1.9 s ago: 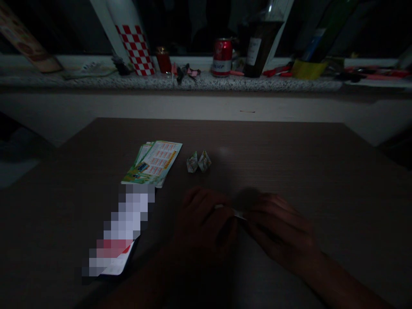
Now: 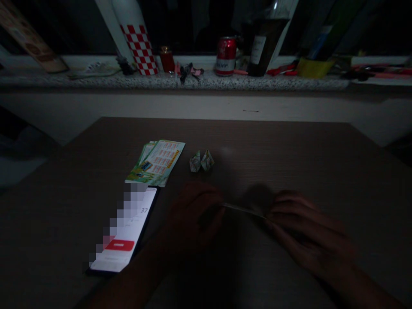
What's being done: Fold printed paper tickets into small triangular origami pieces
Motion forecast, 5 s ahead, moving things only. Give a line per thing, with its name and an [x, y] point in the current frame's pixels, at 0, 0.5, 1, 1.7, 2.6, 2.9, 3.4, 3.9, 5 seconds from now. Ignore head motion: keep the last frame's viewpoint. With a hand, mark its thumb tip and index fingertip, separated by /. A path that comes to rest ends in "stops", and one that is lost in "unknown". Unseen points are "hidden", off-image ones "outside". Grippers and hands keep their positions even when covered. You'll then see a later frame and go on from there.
printed paper ticket: [243, 210] [245, 220] [243, 211] [230, 195] [238, 212] [241, 213] [247, 207] [241, 209] [241, 241]
left hand: [219, 209]/[224, 202] [239, 226]/[241, 232] [220, 216]/[227, 220] [244, 241]/[250, 219] [212, 201]/[213, 203] [231, 217]/[234, 212] [224, 217]/[229, 217] [223, 207]/[224, 210] [235, 220]/[236, 234]
right hand: [268, 222]/[265, 222] [256, 226]/[253, 229] [274, 214]/[276, 219] [249, 223]/[239, 213] [254, 226]/[249, 220] [257, 222]/[250, 217] [272, 204]/[264, 201] [259, 207]/[253, 208] [252, 239]/[257, 245]

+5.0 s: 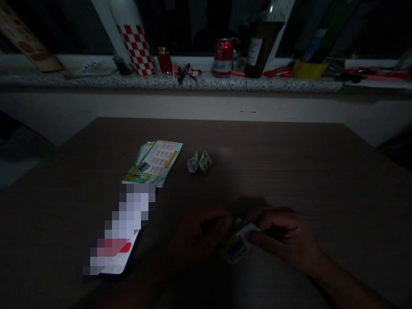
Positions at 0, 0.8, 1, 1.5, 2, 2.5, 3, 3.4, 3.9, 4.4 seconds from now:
printed paper ticket: [238, 240] [239, 229] stops
left hand: [232, 220]/[233, 234] [235, 223]/[235, 225] [236, 225]/[237, 225] [235, 226]/[237, 227] [236, 230]/[238, 230] [236, 230]/[240, 231] [235, 229]/[239, 232] stops
right hand: [249, 238]/[253, 245] [249, 226]/[246, 219] [250, 226]/[246, 221] [250, 228]/[246, 223] [249, 230]/[246, 223] [251, 231]/[247, 225] [249, 232]/[247, 224] [252, 232]/[249, 231] [252, 232]/[247, 222] [252, 233]/[247, 227]

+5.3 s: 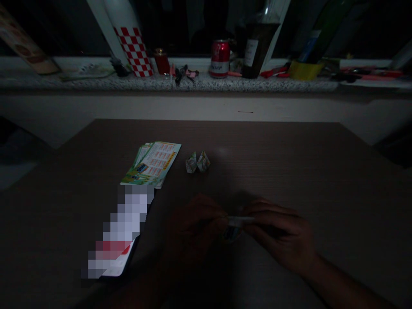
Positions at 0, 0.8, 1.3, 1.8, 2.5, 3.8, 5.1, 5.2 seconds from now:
printed paper ticket: [236, 225] [230, 215] [226, 210] [228, 214] [235, 209] [233, 211] stops
left hand: [226, 221]/[230, 223] [217, 209]/[220, 214] [213, 203]/[214, 206] [215, 205]/[216, 208] [223, 217]/[219, 209] [220, 233]/[235, 231] [218, 229]/[230, 225] [219, 227]/[228, 223]
right hand: [246, 229]/[241, 225] [242, 223]/[238, 224] [241, 222]/[238, 223] [240, 224]/[238, 223] [247, 217]/[244, 217] [244, 215]/[237, 205] [241, 223]/[230, 212] [241, 223]/[230, 213]

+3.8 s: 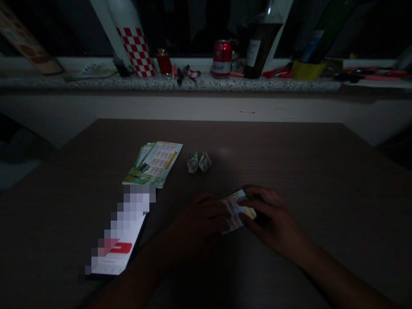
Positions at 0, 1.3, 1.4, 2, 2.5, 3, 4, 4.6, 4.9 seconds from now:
left hand: [221, 233]/[236, 231] [220, 229]/[231, 225] [221, 227]/[229, 223] [223, 215]/[223, 216] [224, 215]/[222, 215] [223, 213]/[222, 213] stops
right hand: [246, 215]/[238, 205] [242, 223]/[232, 212] [242, 223]/[232, 213] [242, 224]/[231, 211] [238, 221]/[234, 208] [238, 223]/[234, 209] [238, 223]/[231, 209] [238, 224]/[226, 211] [233, 216]/[227, 213]

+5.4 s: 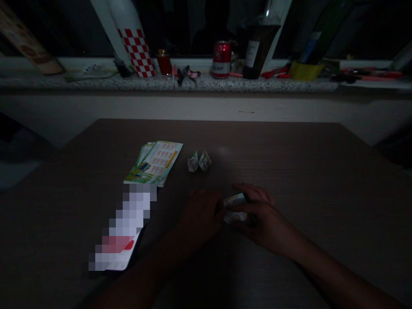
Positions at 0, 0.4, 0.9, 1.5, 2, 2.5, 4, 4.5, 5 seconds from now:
left hand: [224, 209]/[221, 211] [224, 210]/[221, 211] [232, 220]/[222, 211] [219, 215]/[220, 210] [208, 209]/[212, 210] [217, 219]/[222, 215] [235, 224]/[233, 229] [226, 216]/[227, 221] [211, 206]/[213, 203]
right hand: [235, 221]/[226, 209] [236, 222]/[226, 210] [237, 223]/[226, 209] [236, 222]/[227, 210] [237, 224]/[227, 211] [239, 227]/[227, 214] [244, 229]/[240, 232] [245, 230]/[245, 236] [257, 223]/[257, 229]

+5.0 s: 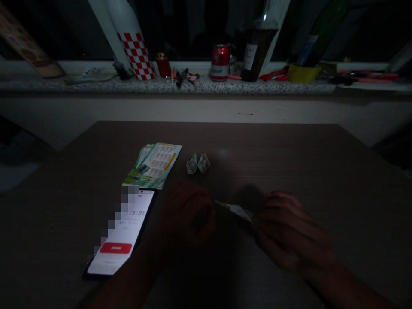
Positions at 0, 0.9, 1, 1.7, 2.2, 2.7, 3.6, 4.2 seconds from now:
printed paper ticket: [236, 211] [237, 211] [233, 205] [237, 209] [238, 219] [230, 223] stops
left hand: [210, 209]/[212, 206] [223, 224]/[224, 230] [221, 222]/[222, 228] [225, 222]/[229, 225] [227, 225]/[232, 223] [230, 218]/[225, 204] [227, 212]/[229, 198] [226, 211]/[230, 199]
right hand: [256, 226]/[256, 232] [258, 211]/[259, 217] [262, 207]/[263, 212] [250, 224]/[250, 227] [249, 228]/[247, 229] [242, 218]/[242, 221] [242, 219]/[240, 218] [242, 220]/[239, 216]

